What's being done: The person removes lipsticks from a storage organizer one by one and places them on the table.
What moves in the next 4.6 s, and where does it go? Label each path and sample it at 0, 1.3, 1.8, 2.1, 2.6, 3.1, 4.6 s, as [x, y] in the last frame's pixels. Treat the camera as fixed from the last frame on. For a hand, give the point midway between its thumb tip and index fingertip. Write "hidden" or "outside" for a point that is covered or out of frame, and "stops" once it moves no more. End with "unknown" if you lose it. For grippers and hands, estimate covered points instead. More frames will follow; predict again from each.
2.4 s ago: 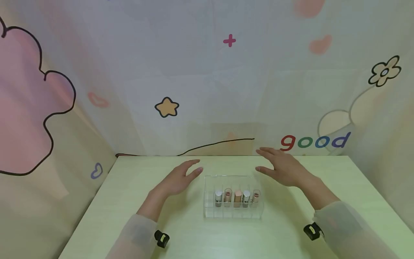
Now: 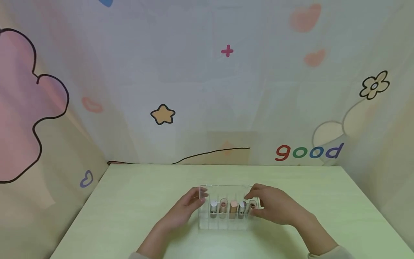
clear-capped cream lipstick: [252, 209] [251, 209] [251, 208] [251, 206] [252, 202] [253, 197] [257, 184]
right hand: [247, 201] [249, 201] [247, 198] [247, 195] [249, 193] [250, 188] [257, 177]

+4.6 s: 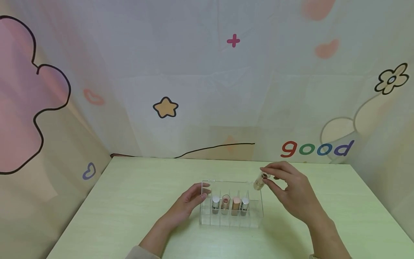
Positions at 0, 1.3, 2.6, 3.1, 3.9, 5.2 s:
clear-capped cream lipstick: [261, 181] [268, 178] [269, 183] [269, 185] [267, 189] [265, 194]
right hand: [261, 174] [267, 171] [268, 175] [267, 176] [265, 180] [261, 186]

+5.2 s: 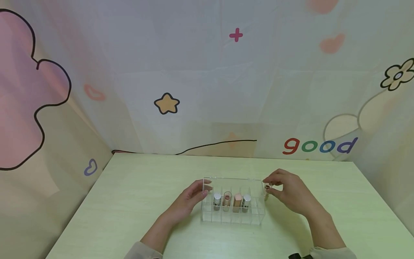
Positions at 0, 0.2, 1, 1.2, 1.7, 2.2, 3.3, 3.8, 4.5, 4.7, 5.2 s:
right hand: [263, 183] [262, 184] [262, 185] [262, 185] [262, 185] [262, 184] [262, 182] [260, 184] [253, 188] [251, 190] [248, 194]

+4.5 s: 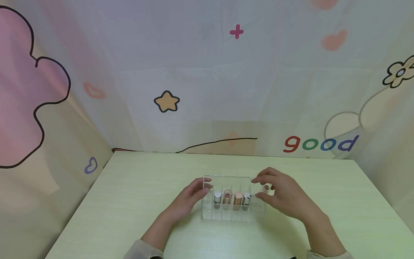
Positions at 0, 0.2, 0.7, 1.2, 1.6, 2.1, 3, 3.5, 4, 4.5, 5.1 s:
silver-capped brown lipstick: [246, 201] [246, 201] [246, 201] [246, 201] [247, 201] [247, 201] [247, 200] [247, 199] [248, 197] [249, 195] [250, 192]
right hand: [253, 186] [251, 188] [249, 192] [246, 194] [244, 195] [244, 195] [245, 194] [246, 192] [246, 191] [248, 189] [250, 185]

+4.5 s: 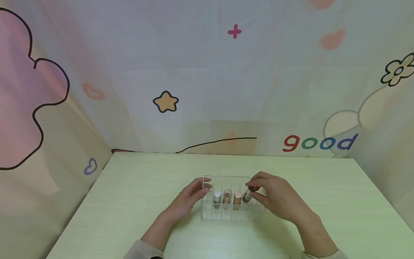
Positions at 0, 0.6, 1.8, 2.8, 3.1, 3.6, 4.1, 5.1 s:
silver-capped brown lipstick: [248, 194] [250, 192] [261, 181] [270, 176] [272, 176] [276, 176] [277, 177] [277, 183]
right hand: [247, 188] [250, 185] [263, 175] [270, 170] [272, 169] [275, 169] [275, 169] [274, 174]

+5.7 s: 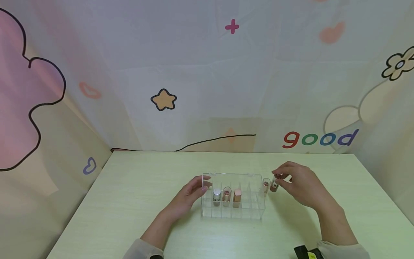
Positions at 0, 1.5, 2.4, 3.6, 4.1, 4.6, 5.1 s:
right hand: [271, 175] [268, 182] [270, 181] [266, 178] [261, 179] [257, 182] [251, 185]

